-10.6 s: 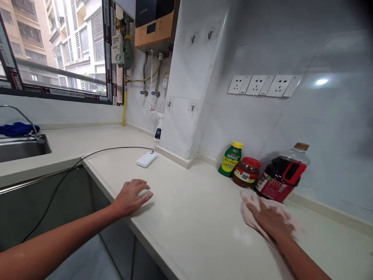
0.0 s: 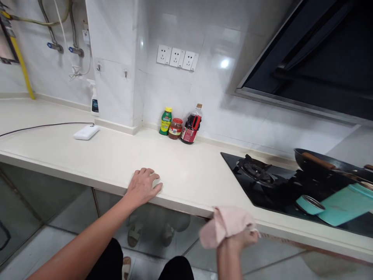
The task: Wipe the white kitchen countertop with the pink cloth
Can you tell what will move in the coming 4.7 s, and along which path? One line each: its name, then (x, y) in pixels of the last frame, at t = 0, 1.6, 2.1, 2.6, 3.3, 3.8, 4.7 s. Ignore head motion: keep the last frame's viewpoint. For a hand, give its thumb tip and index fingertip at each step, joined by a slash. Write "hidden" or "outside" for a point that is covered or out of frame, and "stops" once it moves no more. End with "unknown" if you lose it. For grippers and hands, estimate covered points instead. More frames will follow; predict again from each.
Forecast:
pink cloth: (227, 225) hidden (238, 207) (221, 176) (191, 200) (164, 183) (127, 159)
left hand: (159, 183)/(158, 179) (159, 185)/(158, 182) (159, 186)/(158, 182) (160, 186)/(158, 180) (158, 179)/(156, 171) (163, 186)/(161, 181) (157, 182)/(156, 172)

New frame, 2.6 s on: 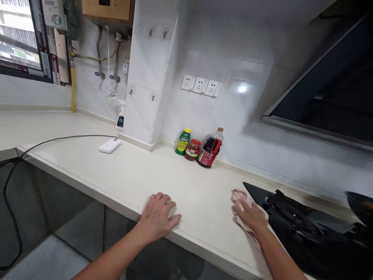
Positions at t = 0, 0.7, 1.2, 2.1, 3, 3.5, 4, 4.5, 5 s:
pink cloth: (248, 213) (212, 242) (180, 211) (144, 176) (220, 202) (168, 217) (269, 247) (172, 226) (185, 241)
left hand: (177, 216)/(175, 208) (175, 207)/(174, 196) (181, 218)/(179, 209) (173, 211)/(173, 197) (178, 211)/(175, 196) (143, 185)/(141, 180) (135, 187)/(133, 182) (145, 191)/(145, 181) (173, 233)/(177, 216)
right hand: (234, 207)/(236, 202) (217, 245)/(210, 235) unknown

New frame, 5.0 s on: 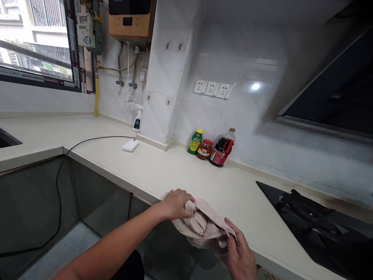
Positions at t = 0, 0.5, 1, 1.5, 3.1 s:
pink cloth: (203, 224) (205, 245) (187, 271) (217, 266) (215, 212)
left hand: (193, 216)/(195, 204) (215, 235)/(215, 218) (199, 225)/(190, 229) (180, 249)/(178, 248) (191, 211)/(192, 196)
right hand: (229, 229)/(224, 222) (216, 215)/(211, 222) (217, 265)/(216, 261) (227, 245)/(221, 243) (245, 188)/(247, 186)

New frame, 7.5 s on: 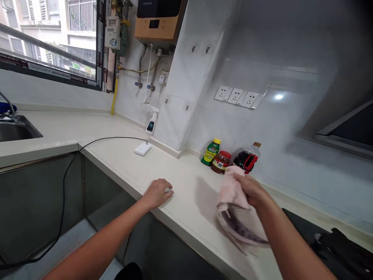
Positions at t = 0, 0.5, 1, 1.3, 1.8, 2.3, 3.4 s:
pink cloth: (238, 210) (230, 213) (222, 216) (199, 219) outside (308, 275) (181, 170)
left hand: (171, 193)/(172, 191) (172, 192)/(172, 190) (172, 191)/(172, 190) (173, 186)/(172, 187) (173, 190)/(171, 189) (174, 192)/(172, 190) (170, 185)/(170, 178)

